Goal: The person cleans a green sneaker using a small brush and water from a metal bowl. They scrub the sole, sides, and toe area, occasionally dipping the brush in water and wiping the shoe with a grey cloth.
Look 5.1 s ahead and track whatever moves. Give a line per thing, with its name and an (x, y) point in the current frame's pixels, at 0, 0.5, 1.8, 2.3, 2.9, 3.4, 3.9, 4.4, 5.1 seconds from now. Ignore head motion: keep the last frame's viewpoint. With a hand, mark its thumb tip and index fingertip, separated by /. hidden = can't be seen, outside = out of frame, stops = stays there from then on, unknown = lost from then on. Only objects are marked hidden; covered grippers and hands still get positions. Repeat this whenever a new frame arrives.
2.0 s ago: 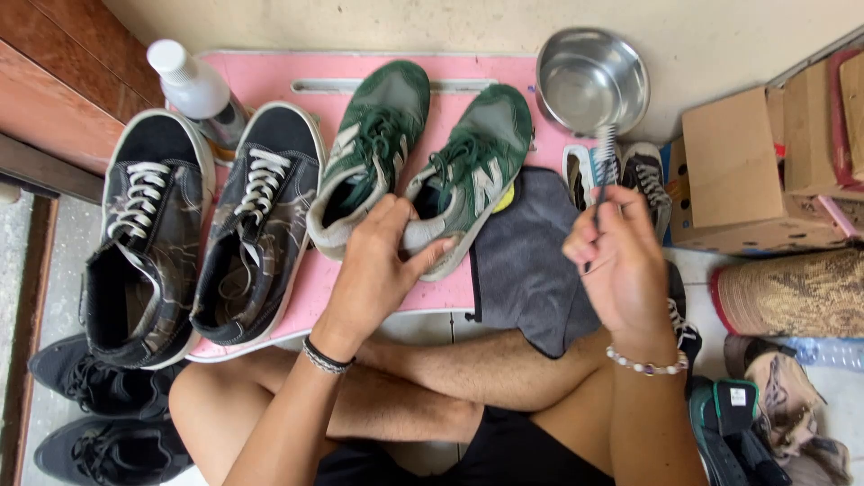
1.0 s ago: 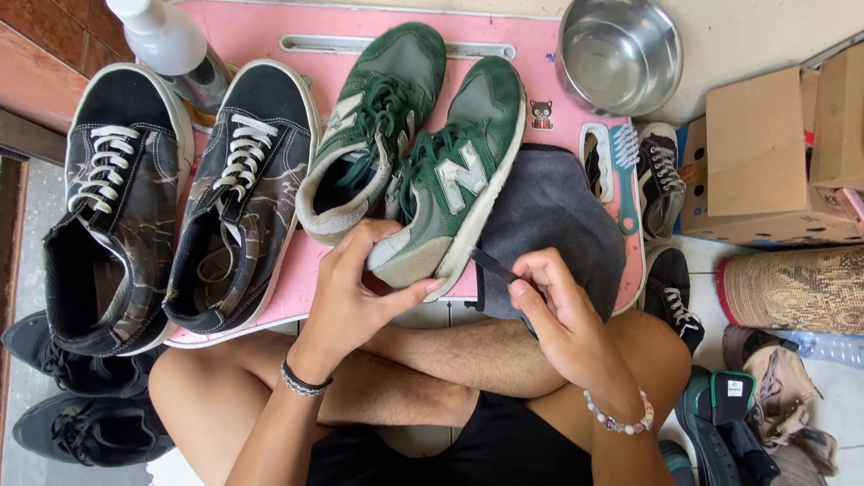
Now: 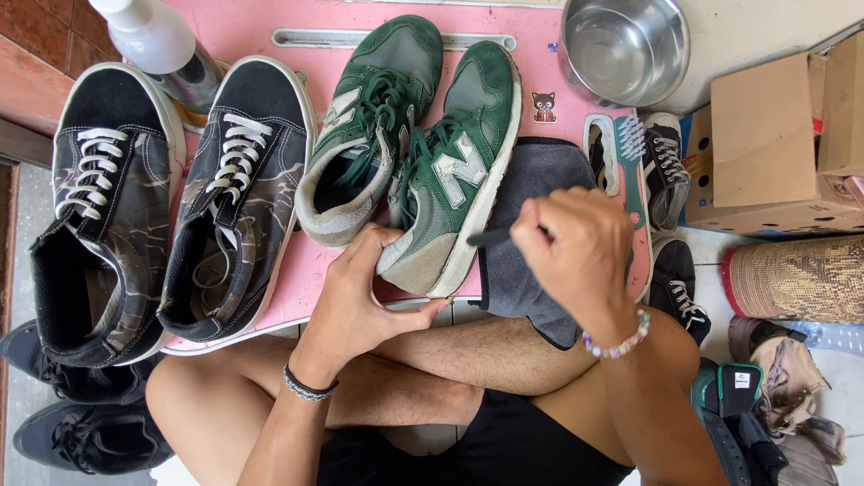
green sneaker with white N logo: (456, 169) (458, 169) (459, 170) (456, 172) (458, 177) (455, 176) (456, 184) (456, 172) (459, 192)
black toothbrush with white bristles: (524, 232) (492, 267) (530, 203) (539, 183) (533, 160) (539, 135) (558, 85) (665, 48) (669, 91)
left hand: (443, 312)/(410, 244) (437, 309)/(404, 240) (441, 309)/(404, 244) (442, 309)/(404, 246) (438, 314)/(404, 252) (439, 313)/(404, 250) (435, 314)/(402, 252) (450, 302)/(415, 234) (426, 322)/(374, 230)
right hand: (511, 212)/(525, 232) (521, 208)/(536, 235) (543, 165)/(554, 200) (545, 140)/(563, 175) (531, 126)/(536, 129) (537, 107)/(538, 96) (567, 59)/(552, 44) outside (679, 108)/(683, 89)

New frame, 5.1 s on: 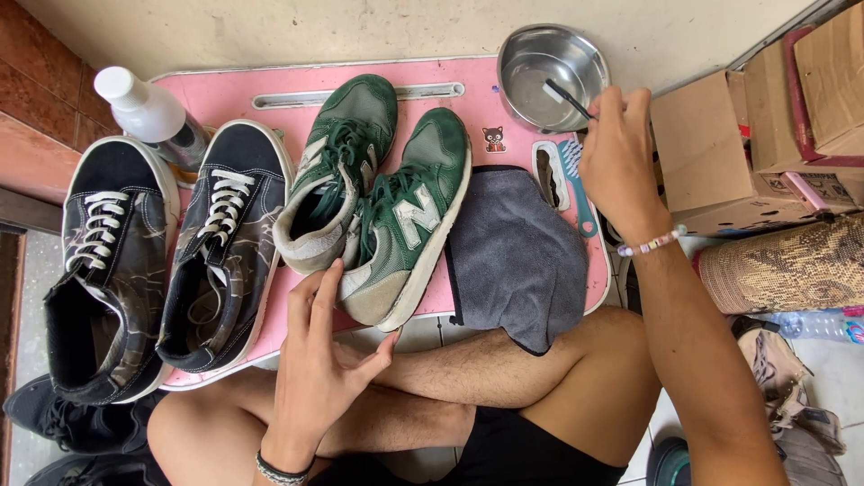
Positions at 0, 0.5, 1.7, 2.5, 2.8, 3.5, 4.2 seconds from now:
green sneaker with white N logo: (412, 219) (394, 224) (430, 246) stops
black toothbrush with white bristles: (586, 113) (577, 127) (479, 191) (468, 171) (468, 191) (467, 191) (445, 153)
left hand: (396, 342)/(337, 261) (403, 340)/(329, 278) (447, 367)/(401, 303) (456, 377)/(412, 306) (456, 378)/(412, 309) (458, 373)/(408, 314) (456, 374)/(411, 317)
right hand: (598, 126)/(596, 110) (585, 142)/(586, 121) (479, 210)/(474, 194) (467, 178)/(467, 167) (469, 205)/(466, 193) (474, 211)/(472, 201) (446, 160)/(442, 150)

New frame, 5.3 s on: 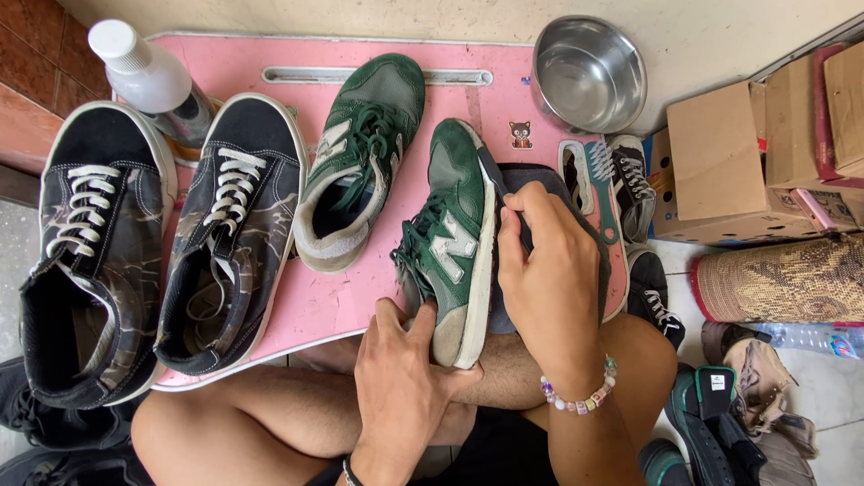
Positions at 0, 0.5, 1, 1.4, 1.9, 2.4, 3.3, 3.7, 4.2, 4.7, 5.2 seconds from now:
green sneaker with white N logo: (452, 243) (459, 235) (459, 201) (465, 185) stops
black toothbrush with white bristles: (509, 205) (514, 338) (511, 286) (506, 304) (511, 319) (503, 327) (521, 287) (527, 270) (514, 288) (512, 283) (515, 247)
left hand: (475, 371)/(430, 314) (475, 370)/(432, 302) (466, 319)/(426, 263) (468, 300)/(418, 240) (477, 303)/(408, 245) (478, 305)/(410, 245) (469, 310)/(419, 248) (464, 305)/(419, 250) stops
right hand: (507, 220)/(511, 211) (507, 357)/(513, 347) (509, 303)/(510, 289) (510, 318)/(508, 308) (505, 329)/(507, 324) (496, 338)/(504, 347) (519, 298)/(519, 314) (528, 268)/(523, 282) (515, 288)/(509, 298) (510, 285)/(505, 297) (517, 257)/(516, 269)

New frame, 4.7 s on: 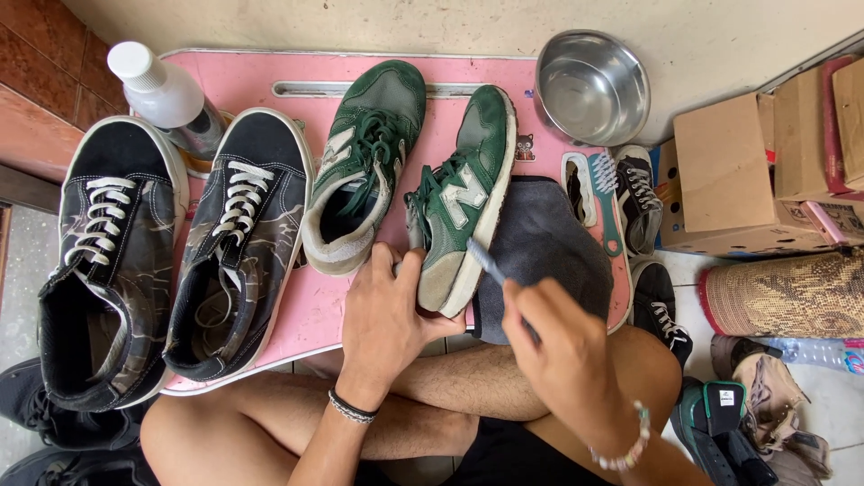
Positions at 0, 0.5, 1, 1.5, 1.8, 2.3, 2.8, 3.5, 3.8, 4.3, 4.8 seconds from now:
green sneaker with white N logo: (462, 200) (463, 198) (463, 199) (462, 196) (464, 196) (465, 202) (473, 219) (427, 300) (456, 284) (476, 280) (473, 276)
black toothbrush with white bristles: (510, 294) (513, 258) (522, 247) (495, 201) (501, 201) (601, 107) (606, 110) (611, 147) (606, 238) (572, 398) (567, 392)
left hand: (466, 319)/(422, 259) (466, 313)/(424, 258) (465, 317)/(427, 251) (463, 315)/(427, 252) (467, 313)/(427, 249) (464, 309)/(413, 240) (460, 322)/(403, 246) (492, 369)/(416, 311) (535, 363)/(476, 266) (519, 360)/(526, 264) (522, 364)/(520, 261)
right hand: (508, 296)/(504, 307) (514, 268)/(513, 280) (516, 258)/(529, 240) (475, 219)/(515, 192) (495, 210)/(518, 198) (601, 106)/(608, 97) (607, 110)/(609, 104) (616, 163)/(624, 149) (610, 254)/(612, 221) (581, 415)/(589, 405) (569, 407)/(578, 399)

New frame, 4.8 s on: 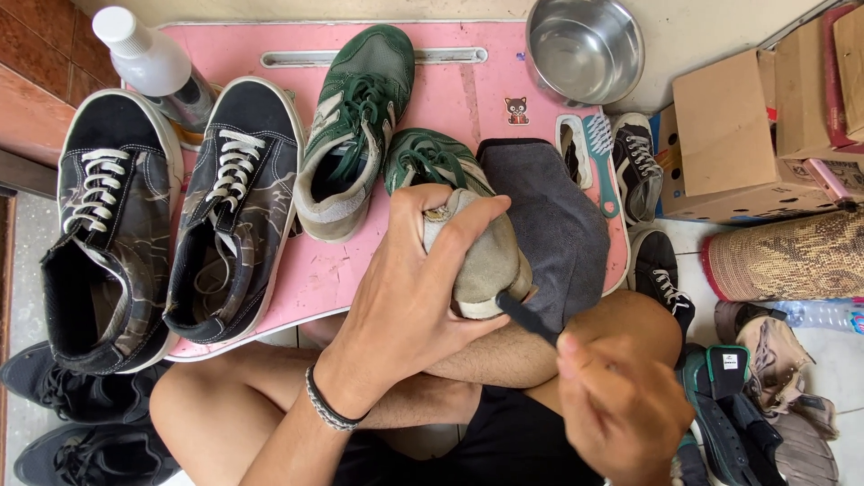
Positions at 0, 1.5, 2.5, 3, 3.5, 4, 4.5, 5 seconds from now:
green sneaker with white N logo: (456, 223) (438, 226) (438, 226) (439, 228) (440, 229) (435, 227) (426, 222) (433, 221)
black toothbrush with white bristles: (556, 340) (533, 339) (518, 351) (512, 351) (516, 350) (512, 341) (507, 339) (512, 351)
left hand: (509, 311)/(500, 202) (479, 311)/(440, 228) (483, 328)/(438, 230) (485, 324)/(439, 232) (490, 325)/(442, 230) (475, 325)/(434, 238) (463, 319)/(412, 243) (477, 328)/(426, 236)
right hand: (560, 356)/(567, 344) (538, 361)/(546, 343) (519, 364)/(525, 360) (515, 366)/(518, 350) (520, 364)/(523, 350) (516, 357)/(519, 344) (511, 357)/(514, 335) (517, 369)/(522, 353)

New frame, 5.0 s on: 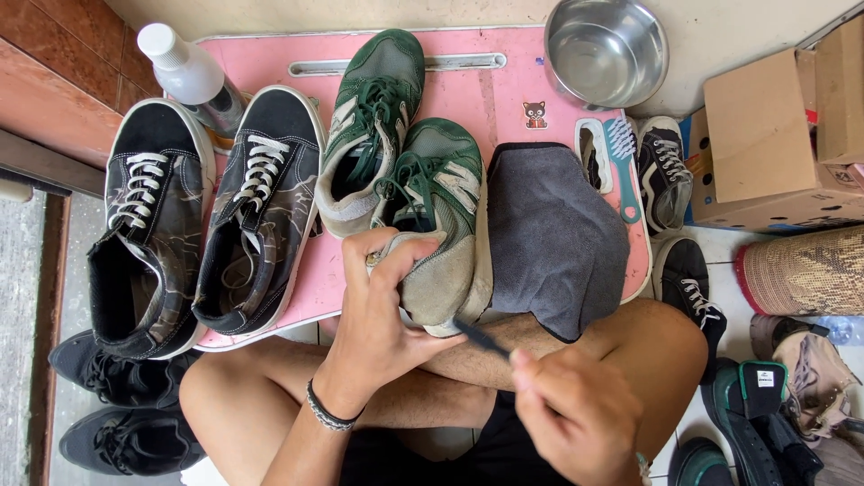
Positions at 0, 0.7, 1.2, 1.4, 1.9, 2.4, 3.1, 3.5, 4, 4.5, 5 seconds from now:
green sneaker with white N logo: (435, 224) (457, 216) (453, 215) (455, 212) (473, 215) (472, 302) (516, 320) (506, 375) (407, 426) (405, 386) (410, 389)
black toothbrush with white bristles: (512, 355) (525, 350) (558, 299) (559, 308) (561, 348) (583, 324) (628, 344) (678, 331) (542, 294) (529, 299) (544, 289)
left hand: (478, 331)/(426, 238) (501, 313)/(474, 219) (487, 309)/(460, 216) (494, 310)/(470, 217) (517, 296)/(512, 189) (518, 363)/(470, 185) (528, 294)/(487, 291) (538, 342)/(517, 351) (383, 384)/(421, 367) (393, 338)/(421, 321) (393, 352)/(418, 337)
right hand: (517, 374)/(520, 358) (539, 358)/(543, 354) (552, 309)/(557, 292) (556, 320)/(561, 306) (556, 362)/(570, 347) (597, 339)/(581, 319) (629, 356)/(624, 341) (699, 305)/(696, 342) (546, 312)/(520, 300) (527, 312)/(541, 268) (517, 314)/(550, 273)

